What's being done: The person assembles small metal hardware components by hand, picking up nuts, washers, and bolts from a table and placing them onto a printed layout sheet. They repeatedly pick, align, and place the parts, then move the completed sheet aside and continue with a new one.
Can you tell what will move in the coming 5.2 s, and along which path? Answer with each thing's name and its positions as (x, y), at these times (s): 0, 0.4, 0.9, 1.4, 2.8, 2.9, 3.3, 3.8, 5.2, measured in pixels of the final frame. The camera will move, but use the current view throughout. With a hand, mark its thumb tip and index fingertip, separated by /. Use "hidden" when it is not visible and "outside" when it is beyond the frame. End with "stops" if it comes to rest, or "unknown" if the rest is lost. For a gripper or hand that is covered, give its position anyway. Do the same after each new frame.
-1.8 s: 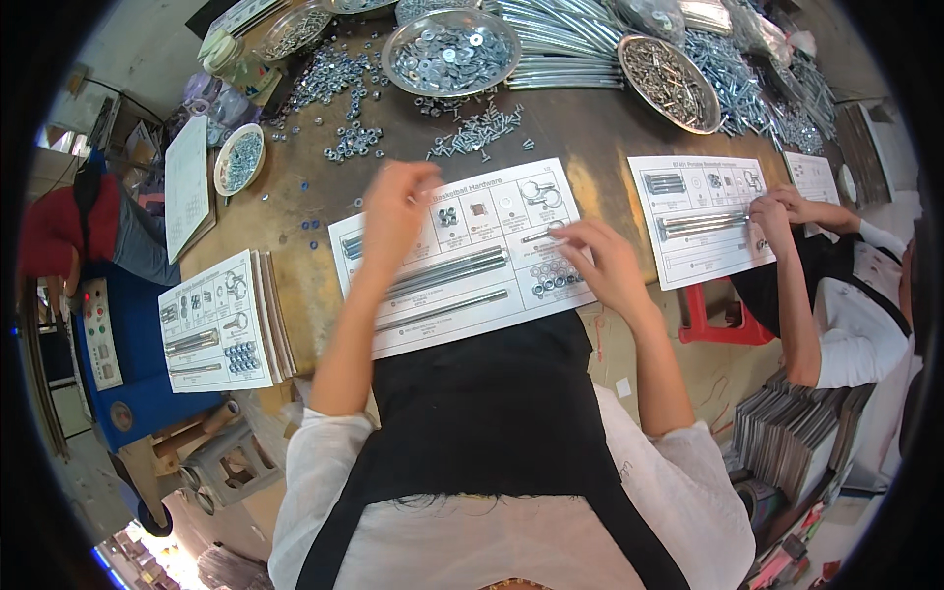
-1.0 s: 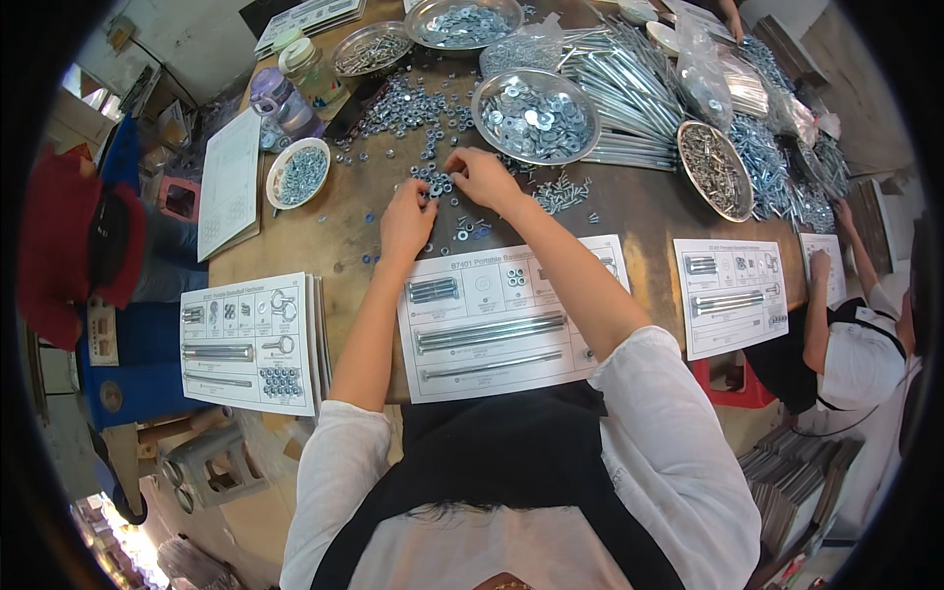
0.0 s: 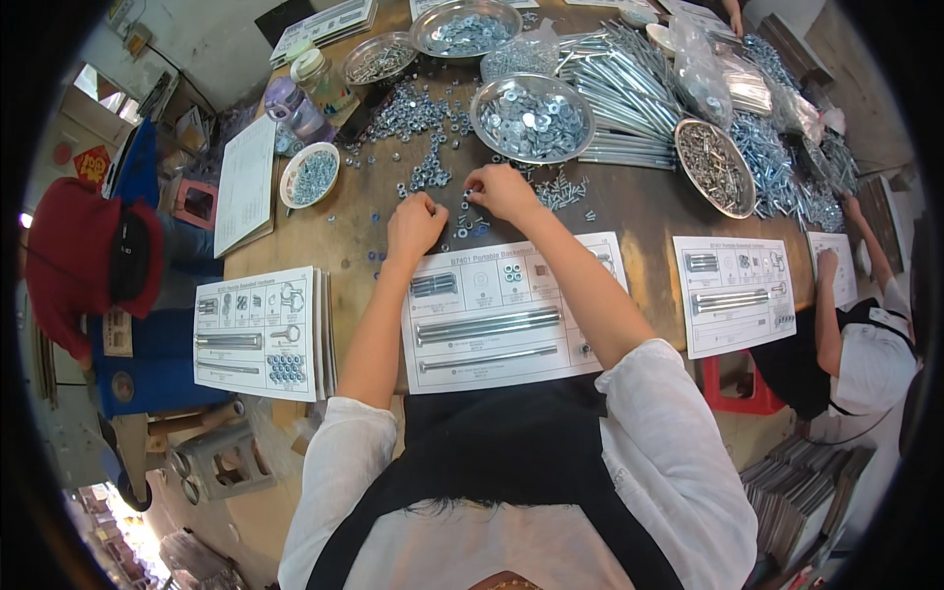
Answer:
steel lock nuts: (469, 192) (585, 243) (607, 323) (607, 335) hidden hidden hidden hidden hidden
steel lock nuts: hidden hidden hidden hidden hidden hidden (400, 211) (432, 188) (594, 313)
steel lock nuts: hidden hidden hidden hidden (454, 179) (452, 185) (450, 173) (466, 189) (606, 311)
left hand: (440, 209)/(429, 212) (440, 221)/(429, 213) (590, 333)/(593, 322) (559, 302)/(565, 297) (421, 190)/(415, 188) (416, 195)/(410, 195) (408, 211)/(402, 204) (441, 194)/(430, 182) (586, 325)/(595, 313)
right hand: (471, 198)/(469, 188) (586, 250)/(583, 235) (613, 330)/(607, 319) (614, 322)/(606, 314) (453, 185)/(462, 172) (449, 194)/(459, 173) (443, 179)/(452, 161) (467, 197)/(458, 191) (615, 319)/(611, 306)

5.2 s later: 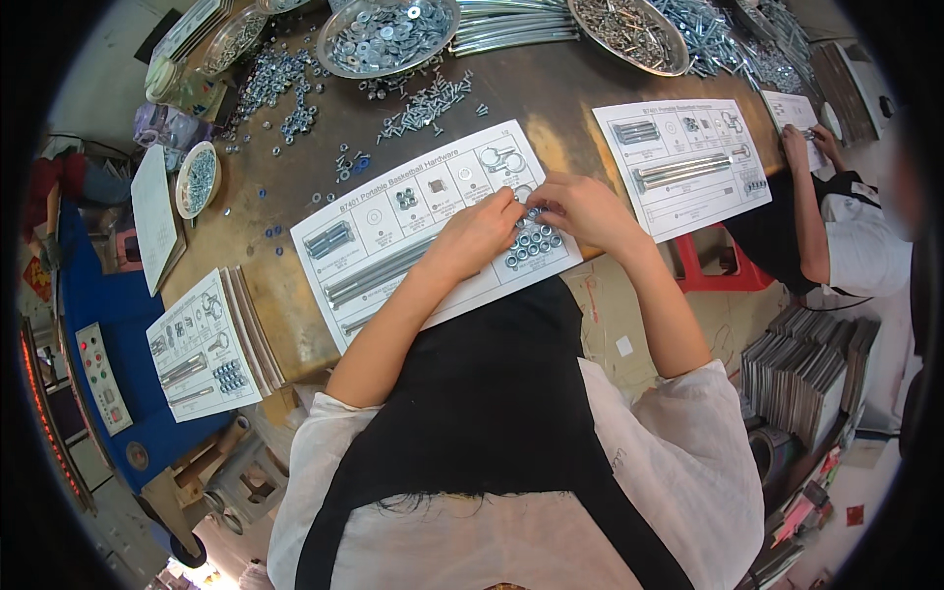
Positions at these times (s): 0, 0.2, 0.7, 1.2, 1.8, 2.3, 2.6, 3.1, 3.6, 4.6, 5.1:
left hand: (513, 234)/(519, 219) (508, 235)/(515, 222) (508, 238)/(524, 214) (455, 191)/(461, 175) (397, 140)/(386, 141) (426, 177)/(420, 177) (430, 179)/(425, 180) (401, 131)/(391, 133) (412, 156)/(407, 145) (428, 189)/(427, 184) (349, 179)/(350, 175)
right hand: (545, 220)/(536, 205) (546, 218)/(537, 207) (554, 219)/(545, 214) (548, 203)/(540, 198) (444, 138)/(440, 126) (440, 127)/(436, 122) (453, 175)/(453, 168) (434, 130)/(439, 123) (447, 132)/(449, 123) (451, 196)/(454, 181) (444, 189)/(439, 169)

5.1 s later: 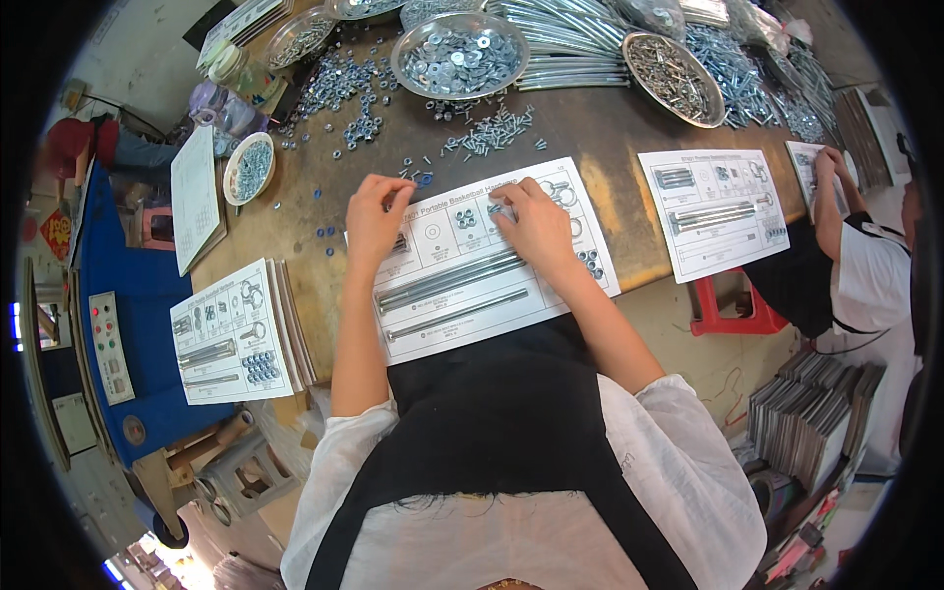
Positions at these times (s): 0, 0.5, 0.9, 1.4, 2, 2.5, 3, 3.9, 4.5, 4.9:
small stack of flat washers: hidden hidden hidden hidden (461, 89) (449, 204) (435, 235) (442, 273) (431, 223) (429, 226)
small stack of flat washers: hidden hidden hidden hidden hidden hidden hidden hidden (434, 312) (433, 258)
left hand: (409, 192)/(411, 188) (366, 221)/(369, 218) (354, 256)/(358, 253) (352, 260)/(356, 257) (367, 253)/(371, 247) (435, 222)/(427, 208) (427, 249)/(427, 230) (435, 282)/(417, 251) (434, 231)/(428, 218) (422, 274)/(421, 244)
right hand: (499, 213)/(496, 194) (456, 86)/(464, 81) (449, 88)/(454, 82) (434, 74)/(440, 62) (457, 62)/(450, 56) (434, 171)/(396, 170) (430, 189)/(388, 208) (443, 287)/(430, 265) (442, 322)/(429, 305) (430, 269)/(418, 254)

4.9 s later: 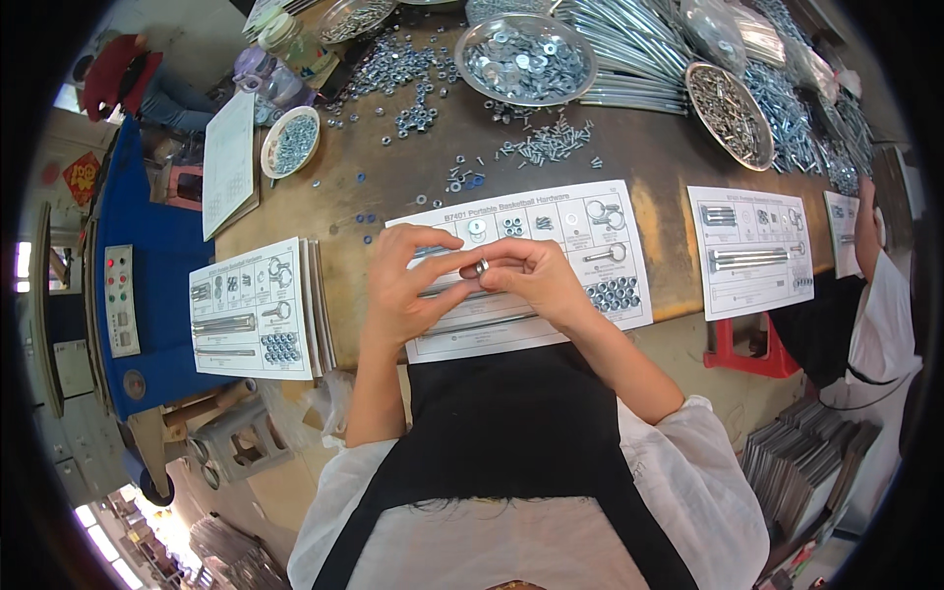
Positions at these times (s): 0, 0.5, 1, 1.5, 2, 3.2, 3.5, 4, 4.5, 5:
printed hardware layout sheet: (519, 270) (519, 270) (519, 270) (519, 270) (519, 270) (514, 272) (515, 263) (456, 257) (271, 306) (263, 311)
small stack of flat washers: (482, 267) (441, 272) (424, 271) (470, 221) (471, 247) (482, 242) stops
left hand: (467, 280)/(472, 252) (451, 285)/(435, 257) (427, 281)/(414, 258) (469, 235)/(458, 213) (478, 254)/(463, 243) (398, 327)/(400, 322) (420, 328)/(418, 320) (345, 351)/(347, 338) (185, 334)/(206, 337) (185, 333)/(202, 339)
right hand: (477, 277)/(465, 259) (497, 129)/(489, 116) (524, 79)/(530, 76) (483, 220)/(482, 218) (514, 202)/(502, 203) (647, 213)/(648, 215) (649, 222)/(642, 221) (621, 179)/(607, 173) (359, 249)/(355, 246) (315, 276)/(315, 270)

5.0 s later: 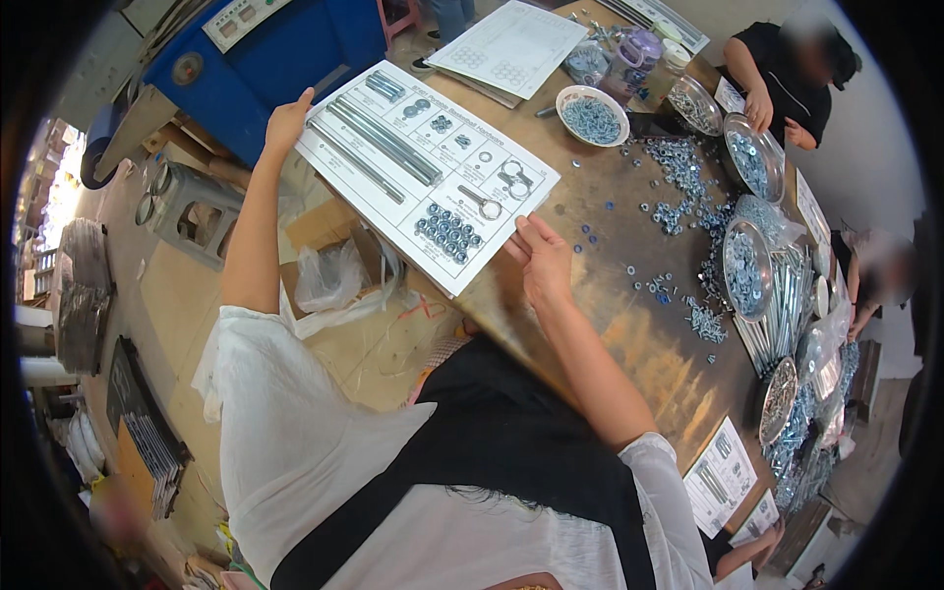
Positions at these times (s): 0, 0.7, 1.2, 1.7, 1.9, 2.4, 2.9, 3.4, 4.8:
printed hardware layout sheet: (425, 174) (422, 171) (459, 175) stops
printed hardware layout sheet: (718, 475) (718, 475) (718, 475) (691, 473) (685, 462) (668, 409) (640, 374) (617, 359) (619, 359)
left hand: (311, 89)/(309, 111) (288, 106)/(300, 108) (282, 94)/(297, 84) (451, 135)/(453, 137) (467, 188)/(472, 188) (614, 407)/(622, 394) (543, 354)/(548, 344) (547, 278)/(550, 273) (539, 335)/(543, 329)
right hand: (519, 217)/(513, 210) (578, 259)/(571, 249) (737, 484)/(742, 475) (713, 517)/(721, 505) (705, 519)/(716, 505) (700, 481)/(709, 466) (689, 442)/(687, 429) (693, 411)/(687, 397) (565, 366)/(567, 357)

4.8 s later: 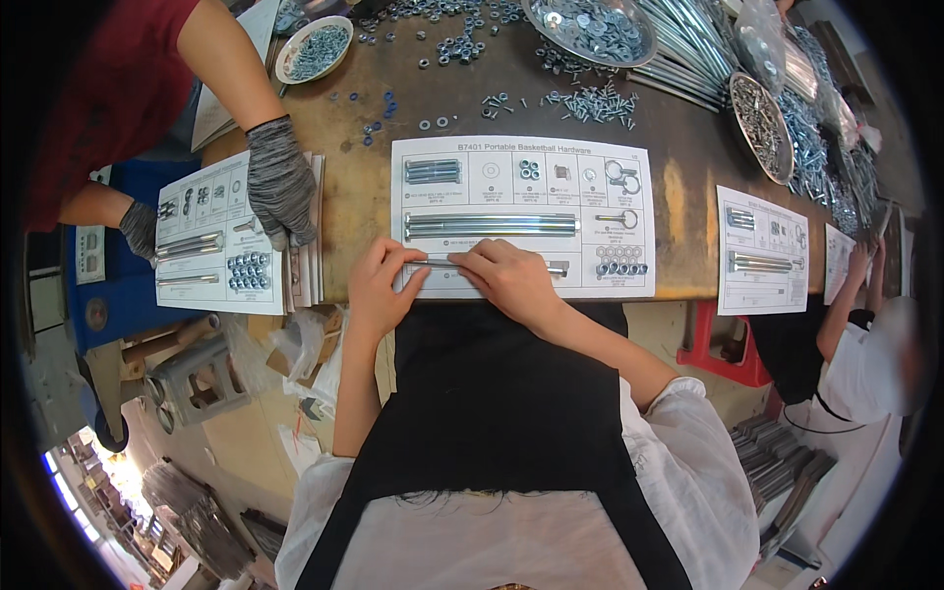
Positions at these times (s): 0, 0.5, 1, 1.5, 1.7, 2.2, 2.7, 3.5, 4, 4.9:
long steel bolt: (487, 265) (483, 269) (576, 270) (507, 269) (498, 265) (489, 254) stops
left hand: (420, 265)/(417, 258) (411, 280)/(407, 268) (464, 301)/(475, 266) (423, 280)/(447, 262) (422, 280)/(431, 258) (413, 242)/(415, 223) (436, 76)/(426, 63) (444, 90)/(430, 90) (438, 92)/(439, 76) (603, 252)/(608, 244)
right hand: (467, 273)/(461, 263) (559, 272)/(558, 252) (507, 298)/(493, 290) (577, 274)/(576, 263) (572, 270)/(572, 260) (581, 215)/(573, 205) (473, 64)/(476, 53) (456, 65)/(462, 62) (462, 84)/(463, 74) (633, 258)/(631, 245)

